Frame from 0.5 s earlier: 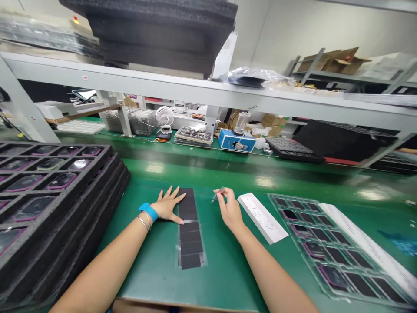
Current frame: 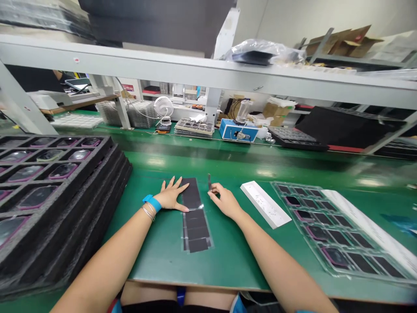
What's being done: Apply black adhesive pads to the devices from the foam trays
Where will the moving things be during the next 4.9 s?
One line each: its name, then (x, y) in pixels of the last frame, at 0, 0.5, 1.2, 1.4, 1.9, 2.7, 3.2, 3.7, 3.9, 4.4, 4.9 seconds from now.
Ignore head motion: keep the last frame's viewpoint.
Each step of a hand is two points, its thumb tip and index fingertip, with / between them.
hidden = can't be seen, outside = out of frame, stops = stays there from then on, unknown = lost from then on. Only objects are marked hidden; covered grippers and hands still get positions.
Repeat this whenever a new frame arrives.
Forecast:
metal tweezers: (210, 183) (204, 193) (205, 189) (205, 187) (236, 196) stops
stack of black adhesive pad strips: (194, 215) (194, 214) (194, 214) (194, 214) (194, 214) (197, 216) (196, 217) (195, 217) (195, 217) (188, 223) (191, 186)
right hand: (210, 193)/(208, 190) (209, 195)/(206, 189) (213, 194)/(210, 193) (215, 190)/(214, 193) (218, 185)/(214, 185) (205, 205)/(204, 194) (196, 206)/(196, 191) (195, 206)/(196, 191) (197, 190)/(196, 181) (194, 192)/(197, 187) (213, 188)/(215, 184)

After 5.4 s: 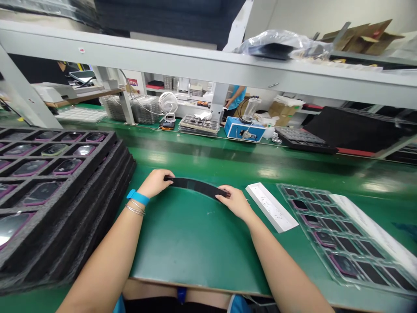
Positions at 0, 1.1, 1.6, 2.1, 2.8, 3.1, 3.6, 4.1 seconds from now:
stack of black adhesive pad strips: (196, 185) (194, 228) (191, 203) (197, 216) (205, 234) (201, 236) (200, 233) (197, 219)
left hand: (172, 182)/(176, 180) (196, 193)/(205, 204) (196, 186)/(205, 187) (208, 202)/(215, 204) (226, 220)/(227, 211) (223, 219)/(225, 214) (222, 212)/(227, 218) (207, 202)/(215, 200)
right hand: (218, 196)/(216, 191) (218, 196)/(218, 198) (215, 188)/(217, 179) (215, 189)/(224, 174) (215, 190)/(220, 183) (216, 190)/(219, 187) (216, 190)/(218, 190) (224, 184)/(224, 179)

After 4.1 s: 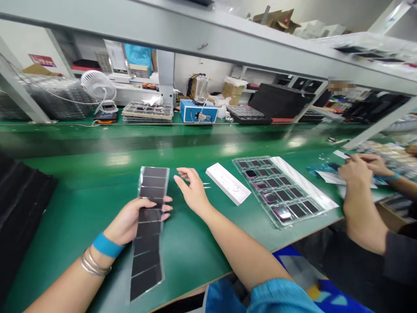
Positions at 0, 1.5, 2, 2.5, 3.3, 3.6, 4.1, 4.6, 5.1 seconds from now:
stack of black adhesive pad strips: (149, 228) (144, 202) (147, 202) (151, 203) (153, 202) (154, 201) (156, 202) (155, 201) (153, 205)
left hand: (158, 204)/(168, 198) (138, 188)/(140, 177) (141, 189)/(143, 177) (140, 188)/(142, 180) (144, 189)/(140, 184) (145, 190)/(141, 185) (144, 186)/(142, 185) (140, 184)/(143, 184) (138, 182)/(140, 180)
right hand: (175, 177)/(175, 171) (150, 207)/(153, 209) (155, 198)/(156, 195) (157, 198)/(161, 196) (161, 196)/(163, 193) (162, 193)/(164, 189) (165, 192)/(166, 189) (164, 191)/(165, 187) (162, 193)/(164, 193)

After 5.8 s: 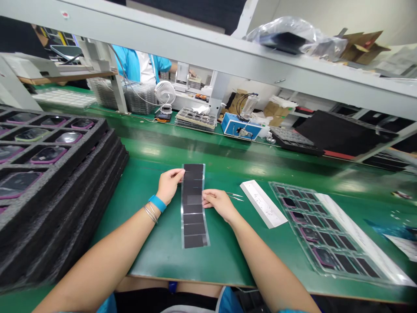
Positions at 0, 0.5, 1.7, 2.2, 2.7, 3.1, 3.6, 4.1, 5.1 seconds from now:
stack of black adhesive pad strips: (194, 205) (194, 223) stops
left hand: (187, 170)/(186, 172) (197, 183)/(197, 186) (196, 182)/(197, 180) (195, 181)/(196, 181) stops
right hand: (201, 195)/(200, 194) (216, 183)/(212, 178) (212, 185)/(207, 183) (213, 185)/(209, 181) (214, 185)/(210, 183) (214, 185)/(209, 183) (213, 186)/(209, 182) (214, 186)/(209, 183) (211, 187)/(208, 188)

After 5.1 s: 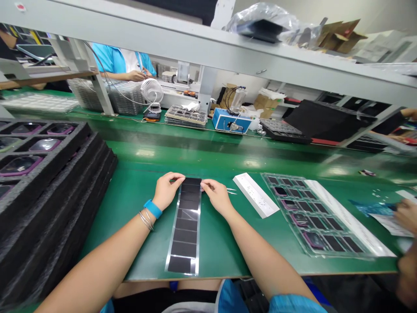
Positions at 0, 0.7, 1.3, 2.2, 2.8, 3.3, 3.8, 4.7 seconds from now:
stack of black adhesive pad strips: (187, 223) (192, 223) (195, 223) (195, 226) (185, 218) (187, 217) (189, 220) (184, 215)
left hand: (184, 177)/(185, 178) (186, 179)/(185, 179) (188, 180)/(186, 181) (185, 177)/(180, 179) (176, 173)/(174, 170) (181, 184)/(176, 170) (181, 185)/(176, 172) (184, 187)/(179, 171)
right hand: (202, 184)/(200, 186) (203, 184)/(200, 182) (205, 183)/(200, 180) (198, 186)/(200, 185) (201, 184)/(200, 177) (207, 179)/(207, 169) (186, 196)/(188, 180) (192, 191)/(192, 177)

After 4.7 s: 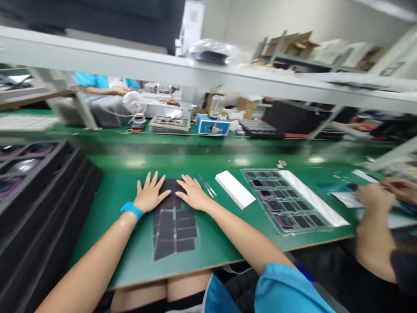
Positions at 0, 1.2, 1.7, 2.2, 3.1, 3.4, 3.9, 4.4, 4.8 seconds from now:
small purple device with yellow tab: (281, 163) hidden hidden (149, 192) (158, 188) stops
left hand: (170, 191)/(166, 177) (180, 208)/(184, 190) (183, 215)/(183, 193) (165, 193)/(170, 177) (165, 199)/(169, 186) (167, 202)/(169, 187) (169, 201)/(171, 187) (166, 194)/(168, 181) (167, 198)/(170, 184)

